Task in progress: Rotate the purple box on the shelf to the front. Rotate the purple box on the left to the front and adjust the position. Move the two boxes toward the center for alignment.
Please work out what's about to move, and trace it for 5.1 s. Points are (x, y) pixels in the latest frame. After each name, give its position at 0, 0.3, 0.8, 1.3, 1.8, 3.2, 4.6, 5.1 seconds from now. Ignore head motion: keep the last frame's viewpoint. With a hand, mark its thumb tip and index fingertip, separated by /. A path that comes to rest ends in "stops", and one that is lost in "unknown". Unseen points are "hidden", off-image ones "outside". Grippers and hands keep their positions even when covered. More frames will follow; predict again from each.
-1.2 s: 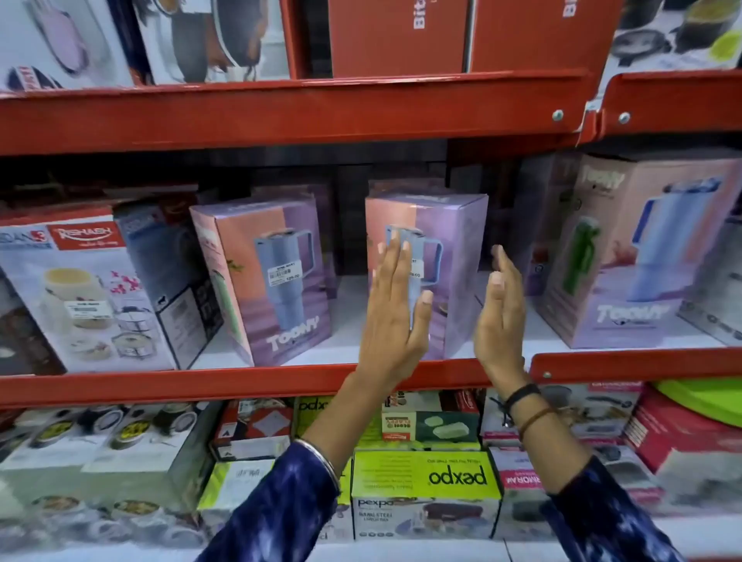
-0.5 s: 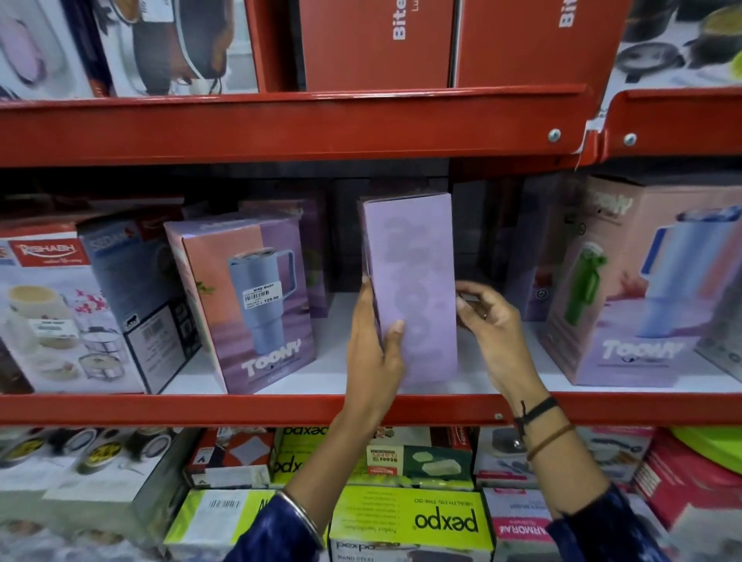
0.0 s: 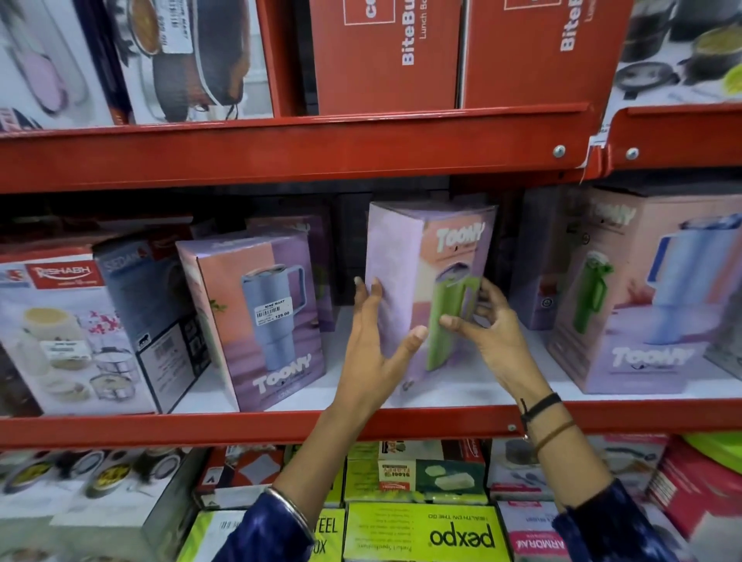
purple Toony tumbler box: (427, 292) (416, 298) (413, 309) stops
purple Toony tumbler box: (257, 317) (257, 317) (257, 317) (257, 317) (258, 313) (263, 311) (245, 329) (245, 329)
left hand: (422, 325)/(379, 275) (385, 320)/(360, 281) (382, 331)/(356, 291) (237, 358)/(228, 319) (214, 328)/(203, 301) (159, 320)/(207, 299) (155, 377)/(180, 327) (346, 327)/(344, 295)
right hand: (441, 321)/(463, 278) (444, 319)/(461, 288) (438, 334)/(457, 315) (297, 357)/(314, 327) (219, 366)/(259, 323) (285, 335)/(318, 298) (340, 358)/(330, 338) (488, 320)/(482, 304)

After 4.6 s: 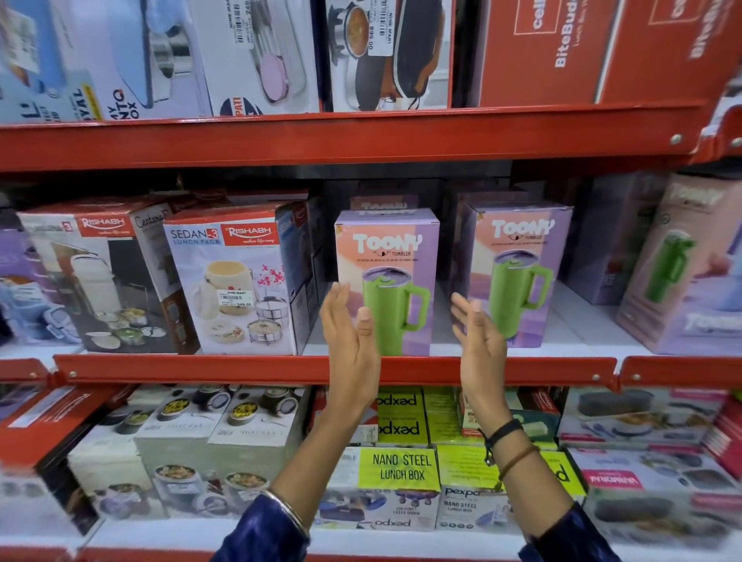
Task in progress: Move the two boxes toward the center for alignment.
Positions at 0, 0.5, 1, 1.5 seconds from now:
left hand: (365, 306)/(349, 277) (477, 282)/(464, 259) (498, 282)/(473, 264) (519, 304)/(485, 275)
right hand: (476, 305)/(455, 294) (593, 281)/(577, 271) (599, 280)/(552, 282) (623, 296)/(566, 294)

